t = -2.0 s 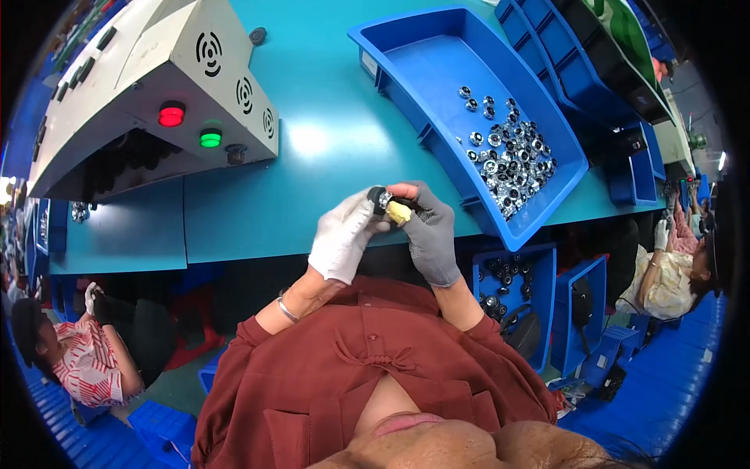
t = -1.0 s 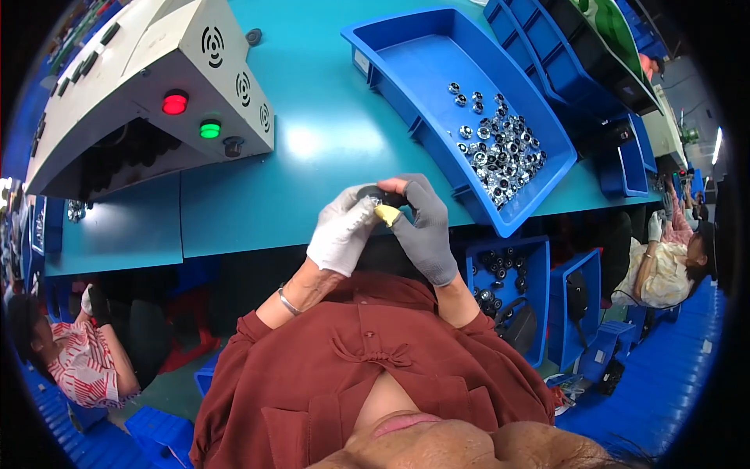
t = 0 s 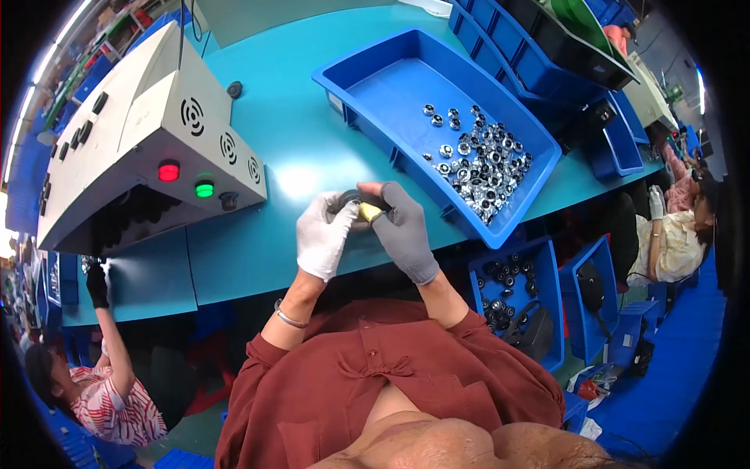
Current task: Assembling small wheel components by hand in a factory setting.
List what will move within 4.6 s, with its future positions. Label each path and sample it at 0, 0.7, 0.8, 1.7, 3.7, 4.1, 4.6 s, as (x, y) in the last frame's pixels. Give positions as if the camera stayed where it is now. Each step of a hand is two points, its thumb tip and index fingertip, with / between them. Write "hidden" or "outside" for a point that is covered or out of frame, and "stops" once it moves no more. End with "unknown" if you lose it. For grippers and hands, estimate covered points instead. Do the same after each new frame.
black rubber tire: (349, 199) (345, 225) (344, 225) (342, 228) (368, 242) (364, 252) (360, 259)
chrome wheel hub: hidden hidden hidden hidden (369, 242) (367, 250) (365, 258)
left hand: (356, 205)/(349, 197) (359, 231)/(353, 221) (355, 228)/(349, 218) (345, 231)/(344, 220) (338, 231)/(368, 228) (343, 248)/(370, 238) (352, 261)/(365, 243)
right hand: (372, 213)/(363, 189) (368, 224)/(359, 215) (365, 224)/(354, 217) (364, 227)/(349, 219) (372, 257)/(368, 231) (370, 267)/(360, 238) (363, 275)/(355, 252)

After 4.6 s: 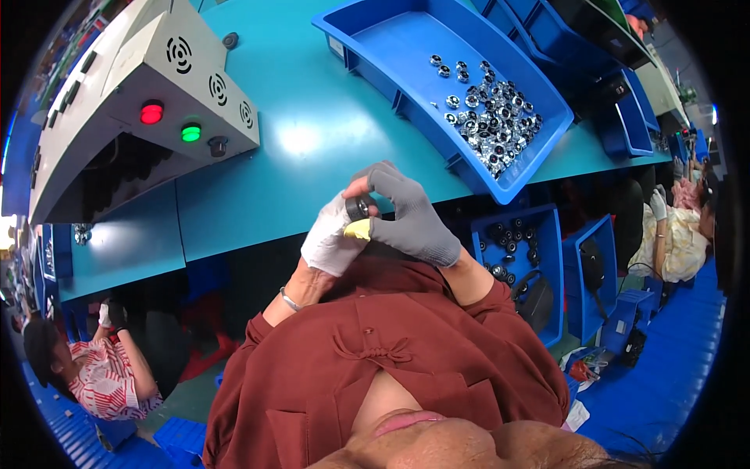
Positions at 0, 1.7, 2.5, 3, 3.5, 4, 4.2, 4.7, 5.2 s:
black rubber tire: (359, 208) (368, 196) (368, 194) (339, 206) (327, 212) (329, 205) (332, 209) (329, 208) (371, 203)
chrome wheel hub: (363, 206) (368, 200) (367, 195) (337, 206) (322, 213) hidden hidden hidden (370, 203)
left hand: (350, 209)/(365, 192) (363, 200)/(367, 189) (349, 195)/(358, 198) (332, 199)/(341, 202) (313, 208)/(337, 195) (339, 209)/(340, 196) (336, 204)/(344, 198) (317, 202)/(345, 193) (347, 191)/(388, 186)
right hand: (361, 224)/(353, 199) (383, 210)/(376, 188) (377, 209)/(366, 185) (352, 230)/(345, 196) (351, 238)/(342, 203) (360, 232)/(357, 208) (360, 234)/(355, 208) (364, 233)/(357, 209) (389, 220)/(385, 170)

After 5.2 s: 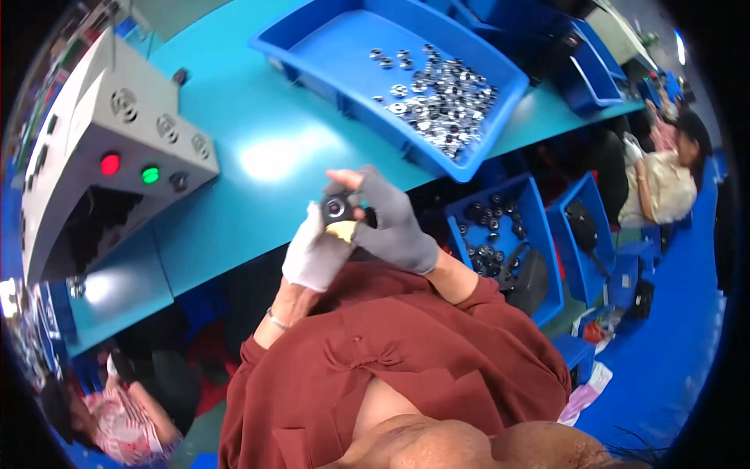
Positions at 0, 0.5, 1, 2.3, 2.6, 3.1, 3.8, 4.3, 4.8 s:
black rubber tire: (336, 209) (341, 204) (336, 207) (275, 126) (284, 121) stops
chrome wheel hub: (335, 209) (342, 203) (336, 207) (275, 125) (284, 120) stops
black rubber tire: hidden hidden hidden hidden hidden hidden (281, 219) (311, 202) (313, 204)
chrome wheel hub: hidden hidden hidden hidden hidden hidden hidden (359, 186) (345, 198)
left hand: (306, 201)/(346, 188) (305, 199)/(351, 199) (312, 206)/(329, 204) (157, 186)/(149, 173) (161, 181)/(150, 161) (153, 188)/(142, 175) (269, 228)/(269, 196) (293, 212)/(312, 183) (295, 214)/(314, 184)
right hand: (350, 222)/(334, 174) (342, 220)/(337, 166) (331, 227)/(325, 175) (316, 152)/(304, 117) (390, 71)/(391, 60) (395, 69)/(392, 60) (398, 72)/(393, 58) (370, 187)/(355, 173) (355, 196)/(342, 186)

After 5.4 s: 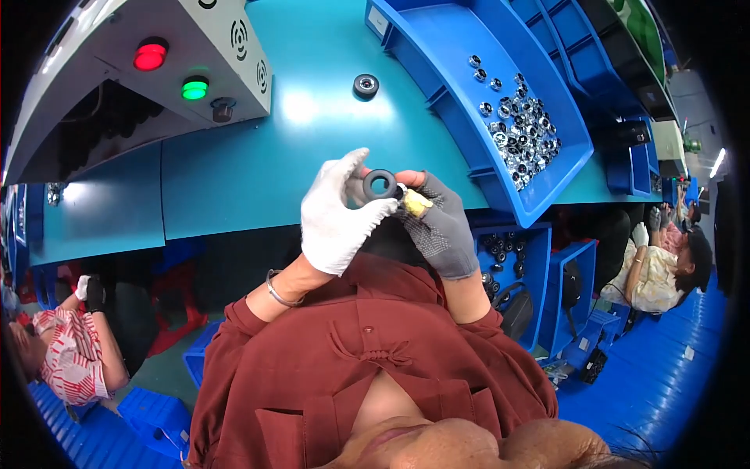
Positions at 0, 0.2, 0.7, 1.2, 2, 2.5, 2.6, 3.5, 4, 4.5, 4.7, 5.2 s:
black rubber tire: (380, 185) (384, 188) (381, 185) (374, 171) (368, 179) (363, 179) (357, 181) (365, 166) (380, 189) (379, 188) (379, 175) (386, 176)
chrome wheel hub: (398, 192) (386, 190) (384, 185) (381, 177) (372, 184) (372, 179) (372, 178) (370, 170) (391, 195) (412, 190) (395, 192) (392, 182)
left hand: (386, 207)/(361, 152) (391, 211)/(370, 160) (396, 204)/(376, 165) (373, 188)/(370, 162) (373, 192)/(374, 169) (366, 189)/(371, 173) (363, 192)/(365, 174) (368, 178)/(368, 157) (366, 190)/(377, 176) (380, 189)/(373, 178) (384, 179)/(380, 171) (391, 184)/(387, 176)
right hand: (413, 195)/(396, 179) (407, 197)/(387, 181) (394, 203)/(378, 178) (388, 191)/(392, 167) (383, 197)/(383, 167) (375, 193)/(380, 169) (369, 197)/(371, 168) (379, 181)/(374, 160) (395, 209)/(393, 182) (410, 200)/(414, 177) (402, 204)/(408, 183) (406, 202)/(411, 170)

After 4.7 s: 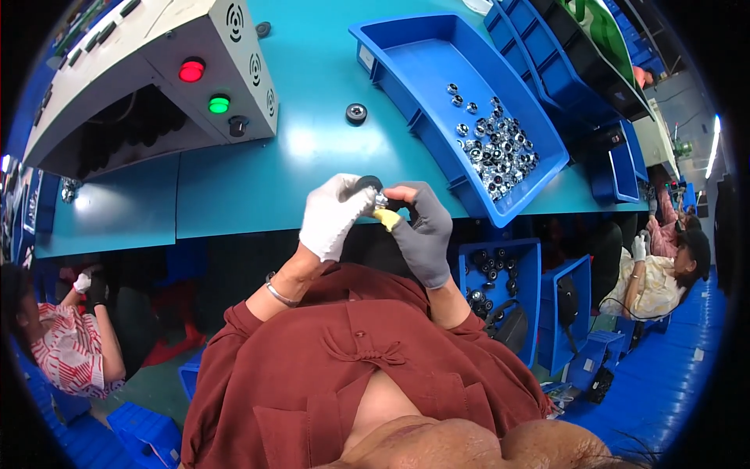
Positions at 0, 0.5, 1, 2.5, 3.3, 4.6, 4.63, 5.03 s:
black rubber tire: (368, 188) (373, 187) (378, 195) (371, 200) (364, 180) (359, 189) (357, 189) (352, 187)
chrome wheel hub: (381, 200) (379, 192) (380, 201) (381, 206) (366, 185) hidden hidden hidden
left hand: (372, 190)/(369, 185) (378, 194)/(375, 189) (383, 211)/(379, 187) (378, 209)/(376, 197) (359, 180)/(359, 171) (367, 192)/(364, 182) (369, 193)/(366, 183) (362, 189)/(360, 180)
right hand: (388, 211)/(392, 191) (391, 210)/(394, 179) (389, 213)/(389, 190) (388, 218)/(392, 177) (373, 195)/(377, 170) (380, 190)/(370, 173) (380, 189)/(370, 172) (380, 190)/(363, 168)

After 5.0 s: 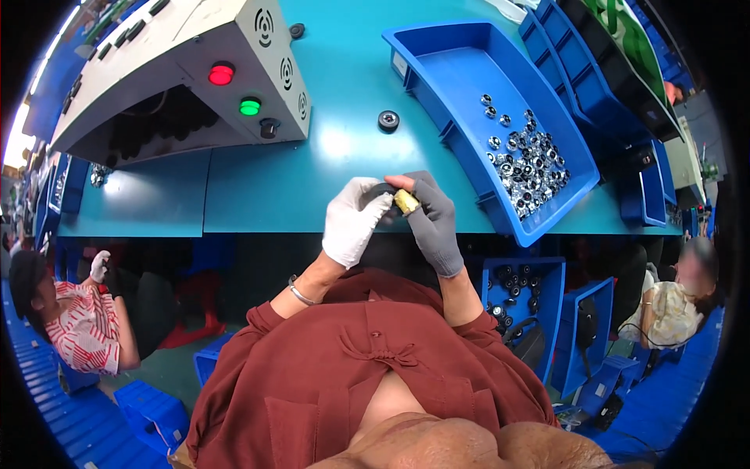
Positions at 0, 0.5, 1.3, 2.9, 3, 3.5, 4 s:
black rubber tire: (379, 195) (376, 192) (377, 196) (393, 161) (390, 163) (394, 168) (413, 168)
left hand: (389, 198)/(387, 188) (386, 199)/(385, 182) (368, 194)/(371, 178) (408, 166)/(397, 156) (405, 167)/(394, 157) (408, 173)/(396, 159) (421, 175)/(414, 161)
right hand: (406, 199)/(390, 177) (400, 197)/(390, 179) (396, 195)/(384, 186) (411, 163)/(400, 152) (412, 164)/(400, 153) (415, 169)/(402, 158) (429, 168)/(416, 153)

